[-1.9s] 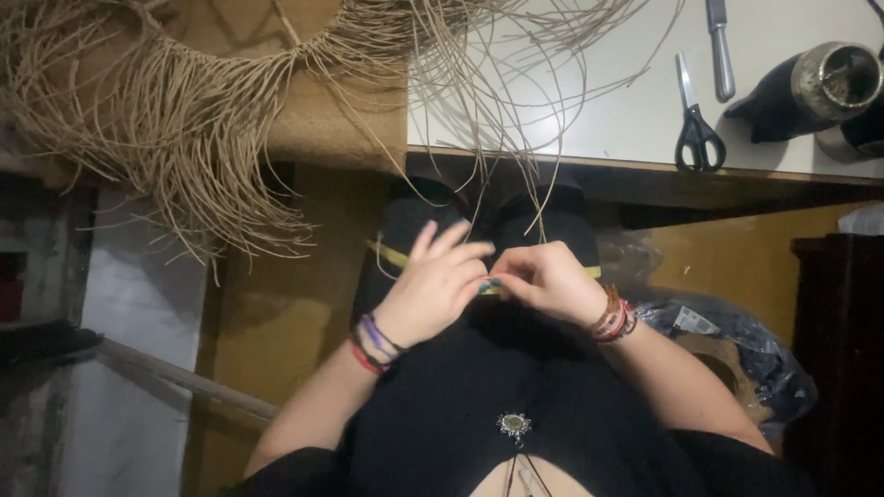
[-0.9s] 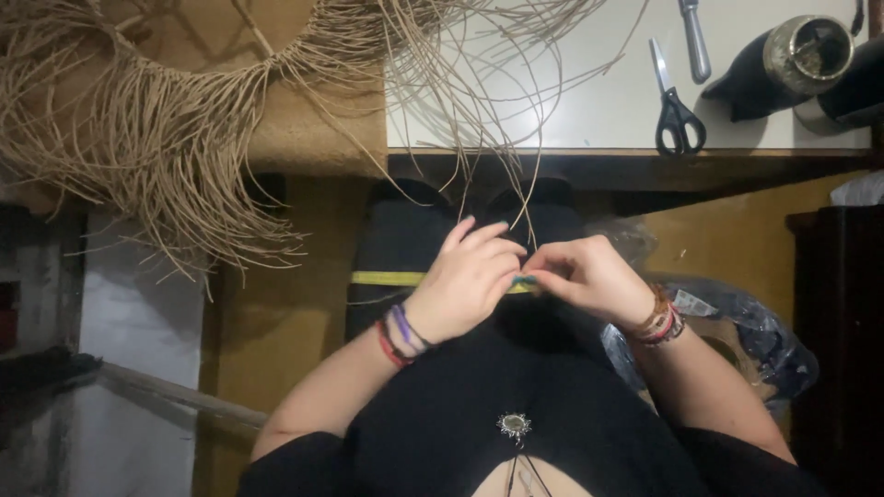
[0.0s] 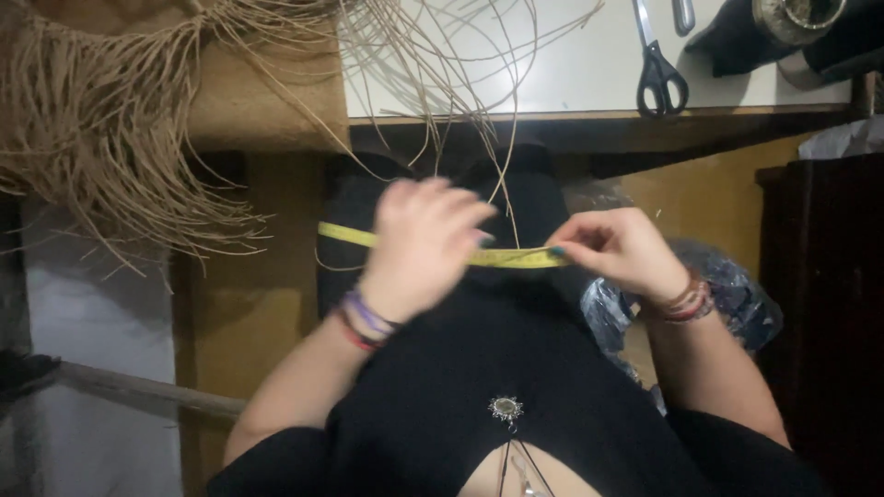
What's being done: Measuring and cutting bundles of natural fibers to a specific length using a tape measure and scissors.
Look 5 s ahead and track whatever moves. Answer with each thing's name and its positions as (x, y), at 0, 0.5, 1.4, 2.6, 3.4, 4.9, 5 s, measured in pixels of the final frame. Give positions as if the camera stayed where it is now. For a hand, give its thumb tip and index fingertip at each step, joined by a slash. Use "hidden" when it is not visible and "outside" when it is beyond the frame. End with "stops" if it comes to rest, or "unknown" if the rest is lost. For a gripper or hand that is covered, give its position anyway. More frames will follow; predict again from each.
black-handled scissors: (653, 61) (653, 61) (653, 61) (653, 61) (653, 61) (649, 99) (650, 119)
yellow tape measure: (483, 258) (482, 241) (536, 261) (531, 265) (515, 257) (481, 231) (481, 231)
small bundle of tan fiber strands: (508, 250) (503, 232) (555, 251) (547, 254) (552, 266) (519, 152) (509, 148)
left hand: (480, 226)/(486, 211) (444, 234)/(450, 234) (525, 256)/(531, 254) (432, 253)/(414, 280) (469, 254)/(478, 251) (515, 155)/(517, 186) (505, 150)/(504, 185)
right hand: (551, 249)/(544, 245) (598, 243)/(590, 239) (614, 252)/(605, 247) (651, 265)/(644, 260) (662, 264)/(653, 256) (646, 142)/(670, 120) (630, 165)/(647, 127)

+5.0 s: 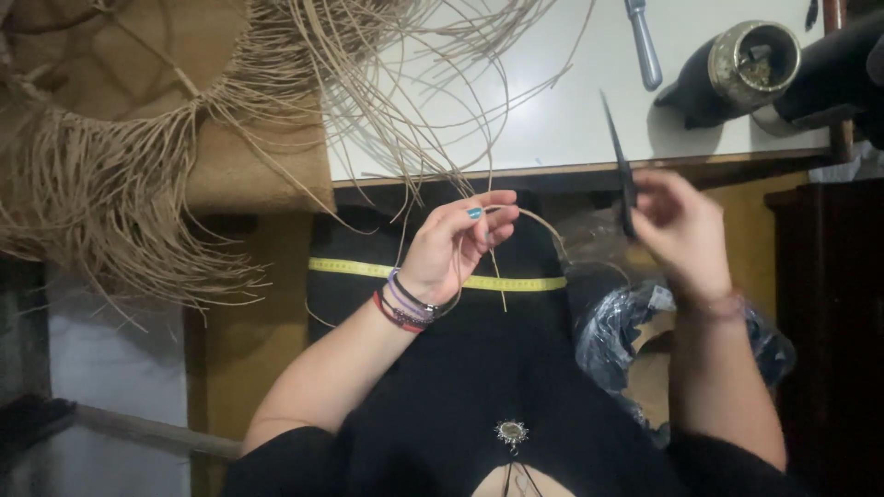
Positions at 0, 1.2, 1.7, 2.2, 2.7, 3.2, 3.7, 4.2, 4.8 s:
black-handled scissors: (624, 174) (586, 204) (593, 122) (593, 132) stops
small bundle of tan fiber strands: (483, 210) (496, 250) (493, 280) (482, 250) (498, 285) (472, 250) (463, 317) (475, 306) (508, 312)
left hand: (480, 211)/(480, 245) (493, 255)/(498, 281) (492, 286)/(494, 311) (485, 261)/(496, 257) (505, 276)/(507, 264) (402, 218)/(408, 209) (382, 246)/(366, 225) (400, 302)/(399, 309) (509, 323)/(507, 314)
right hand: (609, 216)/(624, 180) (550, 244)/(566, 204) (602, 149)/(607, 123) (542, 252)/(523, 264) (497, 293)/(477, 315) (548, 280)/(539, 283) (531, 315)/(525, 318) (574, 310)/(564, 306) (517, 316)/(513, 316)

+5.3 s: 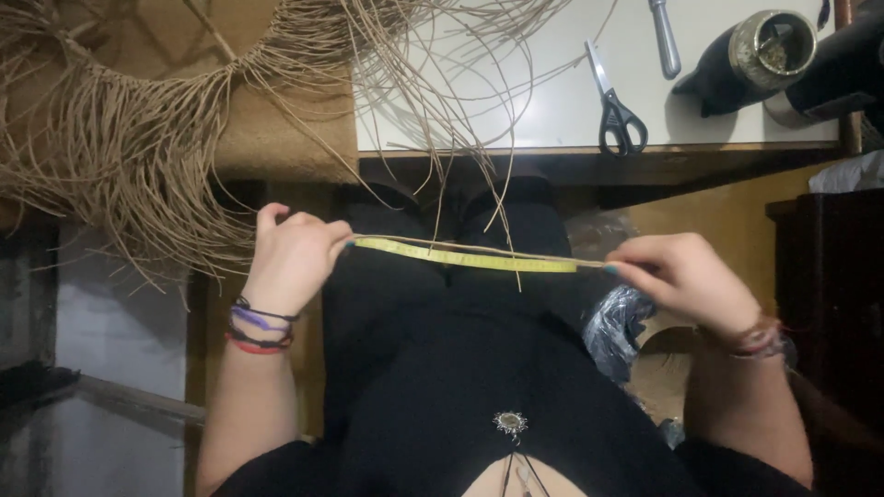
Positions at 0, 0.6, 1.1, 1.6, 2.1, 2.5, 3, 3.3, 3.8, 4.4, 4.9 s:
black-handled scissors: (613, 105) (613, 105) (613, 105) (613, 105) (613, 105) (613, 105) (613, 114) (623, 128) (575, 271) (551, 268) (575, 225)
small bundle of tan fiber strands: (470, 248) (515, 274) (474, 242) (510, 277) (509, 279) (533, 246) (480, 220) (488, 225) (489, 238) (515, 270) (489, 254)
left hand: (352, 237)/(345, 249) (503, 273)/(494, 274) (379, 243)/(381, 247) (493, 276)/(488, 276) (490, 283)/(489, 264) (523, 249)/(527, 252) (482, 220)/(488, 231) (488, 226)/(491, 231) (493, 238)/(491, 242) (515, 277)/(513, 286) (489, 264)/(490, 275)
right hand: (614, 269)/(609, 272) (536, 271)/(534, 275) (577, 262)/(573, 265) (539, 274)/(536, 279) (537, 272)/(536, 279) (550, 242)/(549, 244) (612, 159)/(625, 124) (617, 165)/(633, 139) (582, 318)/(558, 300) (545, 312)/(530, 293) (551, 252)/(554, 224)

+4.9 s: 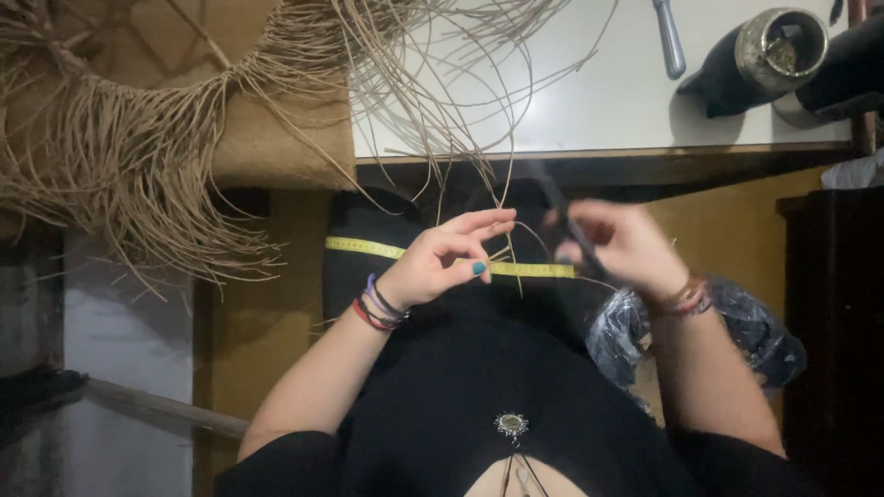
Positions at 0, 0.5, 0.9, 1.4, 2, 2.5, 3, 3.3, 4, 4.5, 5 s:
black-handled scissors: (573, 231) (576, 96) stops
small bundle of tan fiber strands: (486, 260) (479, 260) (470, 194) (500, 220) (474, 213) (446, 239) (374, 284) (498, 267) (382, 280) (486, 236) (520, 273)
left hand: (486, 270)/(487, 281) (479, 271)/(480, 286) (467, 205)/(483, 208) (495, 210)/(511, 202) (427, 171)/(436, 167) (305, 209)/(205, 194) (511, 255)/(532, 209) (480, 271)/(487, 263) (509, 300)/(522, 227) (359, 235)/(376, 233) (528, 295)/(527, 239)
right hand: (550, 255)/(553, 226) (582, 128)/(575, 117) (551, 224)/(530, 234) (506, 242)/(492, 234) (512, 240)/(494, 244) (550, 259)/(540, 260) (507, 253)/(516, 259) (510, 260)/(508, 267) (538, 272)/(514, 253) (617, 254)/(616, 257) (526, 276)/(520, 265)

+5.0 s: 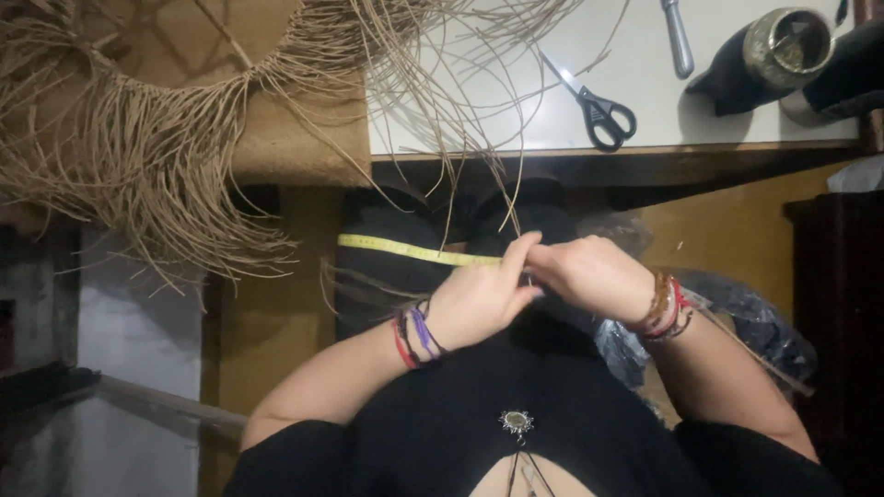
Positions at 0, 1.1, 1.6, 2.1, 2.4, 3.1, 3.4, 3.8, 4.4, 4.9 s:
black-handled scissors: (591, 102) (591, 102) (586, 101) (606, 115) (581, 272) (553, 279) (593, 143) (583, 103) stops
small bundle of tan fiber strands: (528, 272) (535, 259) (502, 210) (498, 207) (497, 220) (526, 277) (509, 255) (505, 262) (503, 216) (517, 223)
left hand: (536, 293)/(534, 238) (541, 268)/(541, 255) (491, 218)/(498, 234) (488, 212)/(496, 219) (487, 223)/(494, 225) (524, 280)/(530, 301) (506, 261)/(515, 278) (504, 271)/(509, 288) (497, 204)/(508, 188) (515, 214)/(534, 210)
right hand: (533, 275)/(527, 265) (549, 259)/(533, 253) (606, 137)/(608, 118) (601, 153)/(620, 125) (592, 327)/(569, 294) (546, 318)/(531, 296) (582, 194)/(605, 137) (588, 137)/(581, 124) (511, 232)/(501, 230) (517, 237)/(507, 238)

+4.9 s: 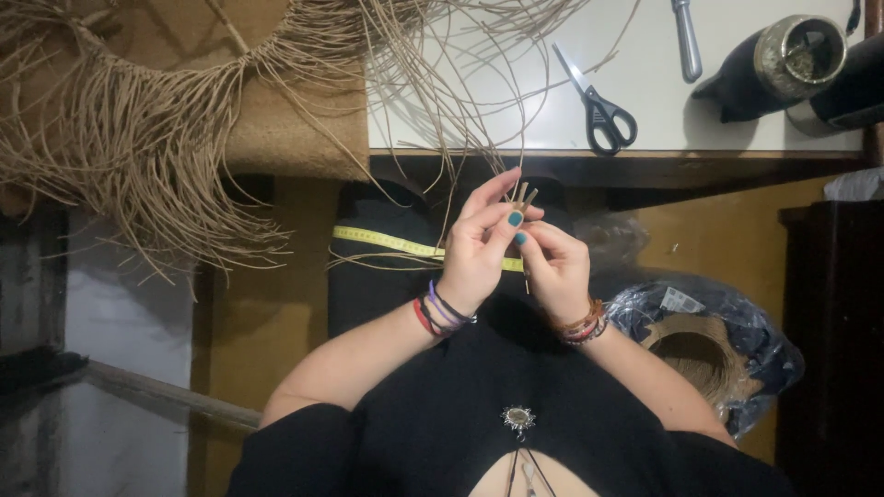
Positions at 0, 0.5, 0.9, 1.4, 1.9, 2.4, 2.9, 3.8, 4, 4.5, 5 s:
black-handled scissors: (595, 105) (595, 105) (595, 105) (595, 105) (595, 105) (595, 105) (595, 105) (595, 105) (595, 105) (597, 103) (616, 108)
small bundle of tan fiber strands: (521, 221) (477, 229) (414, 250) (412, 288) (474, 241) (536, 267) (479, 243) (505, 250) (523, 267) (512, 217) (497, 202)
left hand: (519, 212)/(539, 209) (408, 165)/(415, 165) (208, 179)/(230, 177) (516, 290)/(514, 250) (328, 227)/(320, 234) (524, 273)/(524, 265) (361, 228)/(367, 226) (443, 254)/(423, 258) (507, 282)/(517, 239) (506, 225)/(510, 233) (487, 210)/(493, 223)
right hand: (519, 235)/(510, 236) (527, 255)/(525, 280) (576, 275)/(574, 296) (515, 281)/(511, 286) (631, 267)/(637, 286) (555, 268)/(536, 257) (605, 258)/(587, 249) (607, 260)/(614, 264) (569, 261)/(560, 262) (606, 149)/(610, 129) (608, 146)/(633, 116)

